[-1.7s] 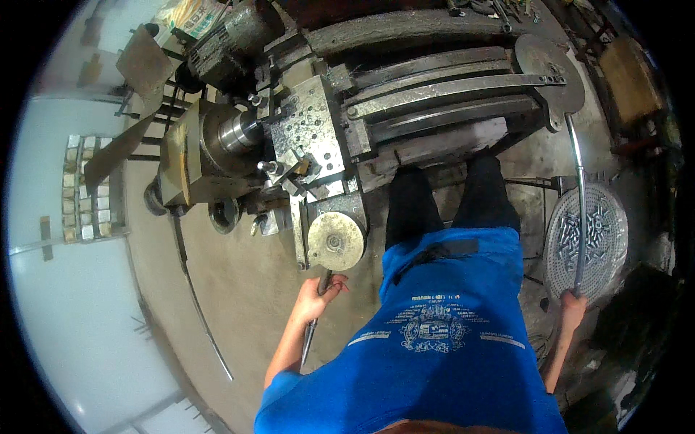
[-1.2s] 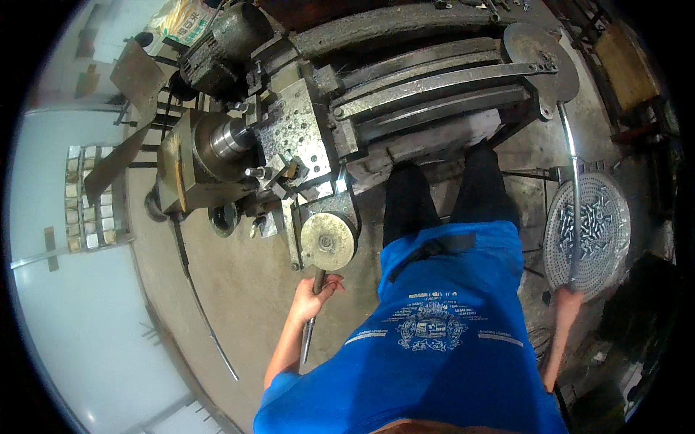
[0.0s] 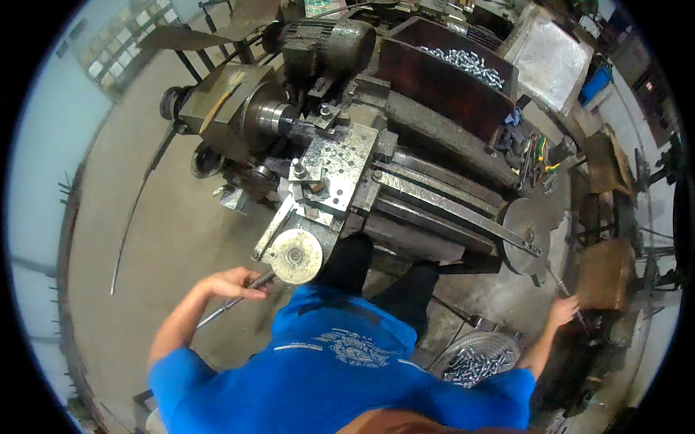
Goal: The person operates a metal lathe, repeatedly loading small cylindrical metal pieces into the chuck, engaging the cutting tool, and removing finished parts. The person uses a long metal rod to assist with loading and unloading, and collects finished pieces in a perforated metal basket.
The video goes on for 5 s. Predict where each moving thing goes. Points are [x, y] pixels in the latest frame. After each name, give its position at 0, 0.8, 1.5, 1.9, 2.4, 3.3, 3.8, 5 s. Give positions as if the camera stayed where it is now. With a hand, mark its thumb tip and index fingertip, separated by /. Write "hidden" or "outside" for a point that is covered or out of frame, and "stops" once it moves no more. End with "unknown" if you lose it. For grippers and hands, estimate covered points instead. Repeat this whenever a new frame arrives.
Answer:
long metal rod lever: [132, 206] [132, 206] [141, 207] [142, 209] [160, 216] [147, 219] stops
small cylindrical metal piece: [301, 123] [301, 123] hidden hidden [307, 117] [417, 145] hidden hidden
left hand: [264, 296]/[269, 289] [237, 192]/[232, 189] [129, 214]/[137, 225] [135, 216]/[140, 229] [168, 234]/[161, 242] [237, 149]/[232, 132] [232, 117]/[228, 105] [207, 113]/[210, 106]
right hand: [563, 298]/[577, 294] [504, 274]/[506, 265] [309, 123]/[307, 119] [299, 124]/[299, 118] [322, 125]/[313, 119] [432, 172]/[420, 156] [396, 216]/[389, 184] [510, 323]/[518, 308]

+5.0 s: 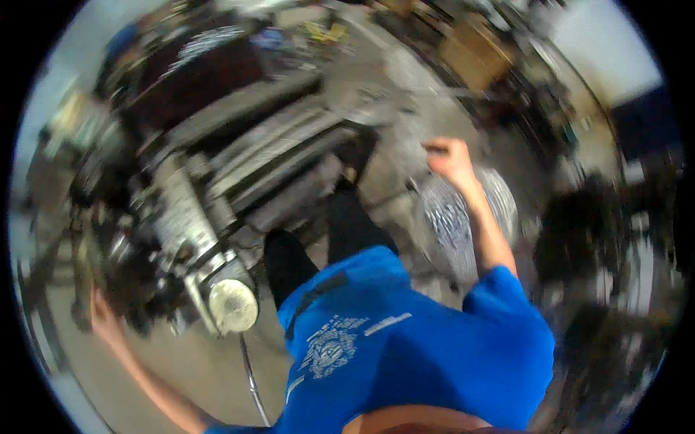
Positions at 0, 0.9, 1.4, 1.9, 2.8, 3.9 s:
long metal rod lever: [153, 400] [153, 400] [153, 400] [153, 400] [167, 400] [135, 393]
small cylindrical metal piece: hidden hidden [231, 235] [163, 278] [145, 230] [141, 224]
left hand: [98, 294]/[96, 287] [110, 309]/[104, 303] [230, 233]/[231, 238] [166, 276]/[178, 279] [195, 414]/[192, 415] [174, 328]/[171, 324]
right hand: [433, 160]/[426, 144] [468, 191]/[472, 182] [282, 252]/[249, 238] [193, 264]/[181, 271] [157, 226]/[152, 222] [377, 166]/[361, 151]

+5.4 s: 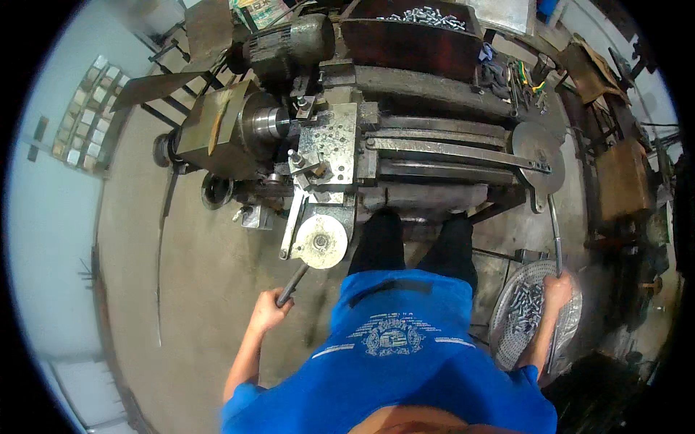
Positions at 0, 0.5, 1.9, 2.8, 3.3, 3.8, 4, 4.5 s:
steel lever with large dark disc: [559, 271] [559, 271] [559, 279] [553, 278] [550, 278] stops
left hand: [291, 302]/[289, 297] [299, 293]/[300, 289] [301, 294]/[306, 290] stops
right hand: [551, 278]/[560, 275] [551, 339]/[554, 342] [538, 358]/[542, 362] [529, 360]/[535, 363] [522, 362]/[527, 365] [518, 366]/[521, 363] stops

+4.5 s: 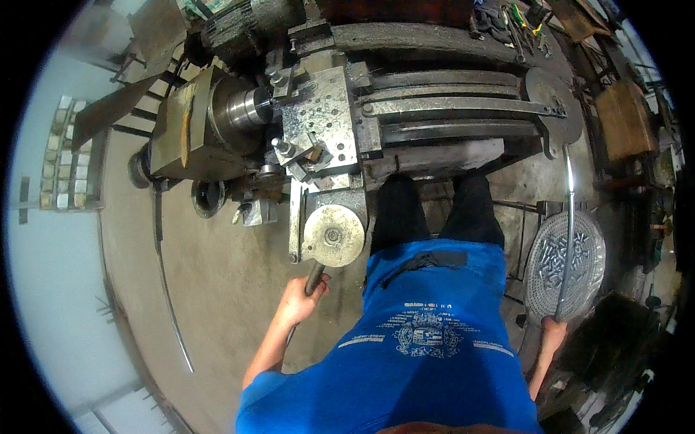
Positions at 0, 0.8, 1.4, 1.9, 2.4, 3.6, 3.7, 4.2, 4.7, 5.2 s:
steel lever with large dark disc: [571, 230] [562, 228] [591, 195] [606, 147] [613, 158] stops
long metal rod lever: [163, 277] [163, 277] [163, 277] [163, 277] [163, 277] [197, 285] [194, 289] [179, 289] stops
steel lathe tool carriage: [318, 122] [339, 124] [346, 104] [321, 120] stops
small cylindrical metal piece: [264, 103] [264, 103] [264, 103] [264, 103] [264, 103] hidden hidden [256, 168] [358, 105] hidden
left hand: [322, 287]/[326, 282] [320, 286]/[324, 281] [316, 290]/[319, 283] [326, 297]/[325, 282] [246, 211]/[238, 215] [211, 290]/[211, 301] [210, 294]/[210, 305] [217, 213]/[198, 188] [241, 165]/[227, 144] [187, 148]/[173, 142]
right hand: [548, 320]/[554, 320] [533, 320]/[541, 307] [581, 211]/[597, 195] [599, 150]/[609, 142] [545, 206]/[547, 197] [275, 112]/[275, 105] [271, 112]/[272, 102] [307, 203]/[281, 170] [394, 140]/[368, 117] [384, 89]/[354, 50]

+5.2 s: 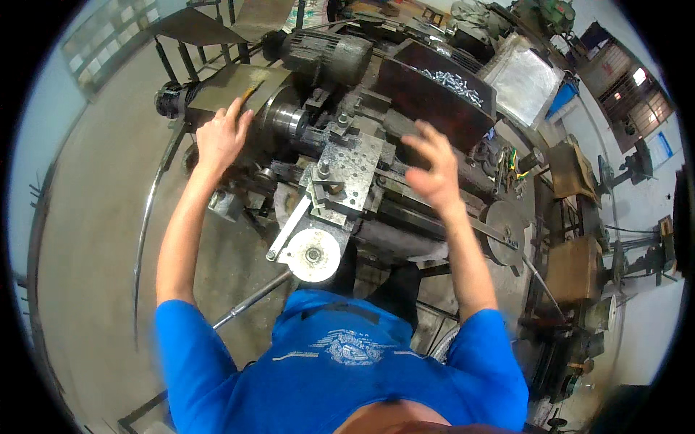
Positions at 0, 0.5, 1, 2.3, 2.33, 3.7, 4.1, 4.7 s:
wooden-handled brush: [245, 97] [315, 136] [303, 136] hidden hidden [244, 98] stops
small cylindrical metal piece: hidden hidden hidden hidden hidden [322, 160] [309, 126] hidden
left hand: [246, 114]/[237, 100] [306, 146]/[305, 141] [294, 146]/[295, 141] [184, 113]/[177, 93] [189, 115]/[183, 95] [292, 171]/[291, 183] [136, 237]/[131, 222] [147, 259]/[146, 257]
right hand: [410, 173]/[410, 138] [432, 251]/[430, 230] [438, 257]/[436, 238] [477, 343]/[479, 345] [477, 343]/[480, 345] [345, 185]/[334, 174] [320, 138]/[321, 130] [317, 139]/[314, 134]

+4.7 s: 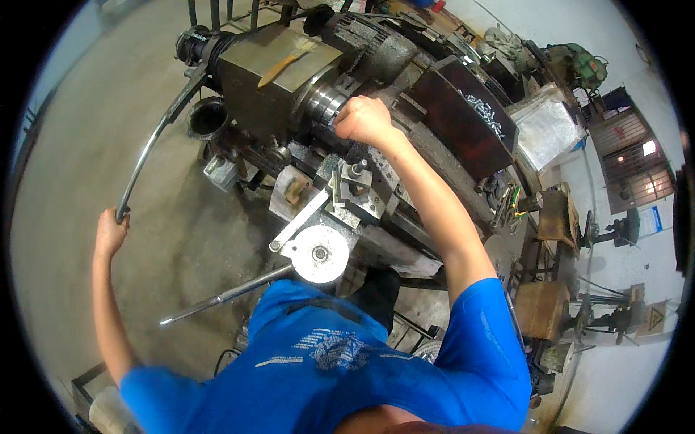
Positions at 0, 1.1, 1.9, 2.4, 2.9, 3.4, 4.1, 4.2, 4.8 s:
steel lever with large dark disc: [517, 322] [517, 322] [517, 322] [519, 322] [502, 330] [472, 348] [462, 352] stops
long metal rod lever: [135, 177] [119, 132] [122, 146] stops
steel lathe tool carriage: [366, 184] [366, 184] [366, 184] [366, 184] [371, 173] [375, 173] [375, 170] [374, 172] [368, 169]
left hand: [125, 217]/[125, 215] [93, 168]/[89, 159] [198, 157]/[193, 154] [173, 216]/[174, 207] [240, 295]/[236, 277] [245, 290]/[242, 280] [257, 284]/[256, 275] [258, 284]/[258, 277] [259, 283]/[261, 279]
right hand: [345, 130]/[341, 123] [213, 335]/[168, 288] [379, 376]/[382, 371] [504, 312]/[516, 296] [500, 331]/[508, 326] [466, 355]/[475, 354] [446, 386]/[452, 386] [441, 403]/[446, 406] [432, 409]/[435, 414]

